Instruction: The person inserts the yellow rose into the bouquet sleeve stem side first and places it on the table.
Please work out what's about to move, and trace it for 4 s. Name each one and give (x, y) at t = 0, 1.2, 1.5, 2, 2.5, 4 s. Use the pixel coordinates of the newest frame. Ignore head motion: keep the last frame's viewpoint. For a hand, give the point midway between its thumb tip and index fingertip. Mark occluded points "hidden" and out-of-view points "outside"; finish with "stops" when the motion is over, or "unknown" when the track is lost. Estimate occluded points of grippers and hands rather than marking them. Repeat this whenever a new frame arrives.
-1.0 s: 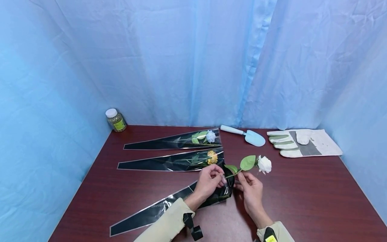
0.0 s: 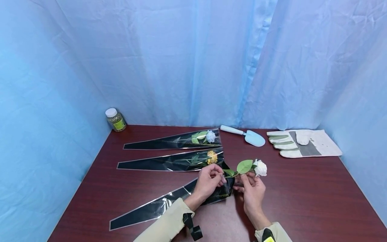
white rose: (258, 168) (256, 171) (252, 173) (250, 174) (252, 173) (245, 179)
black and clear bouquet sleeve: (174, 197) (175, 193) (175, 193) (175, 193) (176, 193) (176, 185)
right hand: (246, 172) (243, 173) (240, 174) (238, 175) (245, 171) (238, 175)

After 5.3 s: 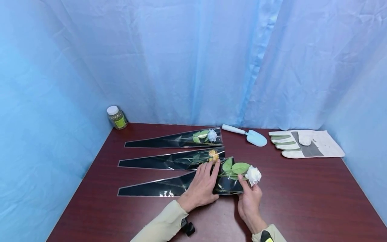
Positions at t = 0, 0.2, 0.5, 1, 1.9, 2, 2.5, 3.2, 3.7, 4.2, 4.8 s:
white rose: (252, 175) (252, 175) (251, 175) (245, 175) (246, 168) (246, 168) (247, 170) (241, 175) (240, 176) (237, 177) (233, 178)
right hand: (244, 173) (243, 173) (243, 173) (238, 173) (250, 165) (248, 165) (252, 168) (247, 172) (244, 175) (242, 176) (241, 176)

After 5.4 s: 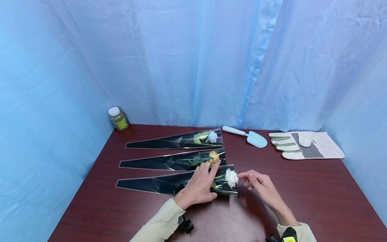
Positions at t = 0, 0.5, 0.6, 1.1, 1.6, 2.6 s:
white rose: (230, 178) (225, 180) (224, 180) (220, 182) (217, 183) (217, 183)
left hand: (222, 176) (221, 176) (221, 176) (219, 177) (218, 178) (211, 182)
right hand: (245, 174) (239, 176) (238, 177) (232, 180) (228, 183) (229, 188)

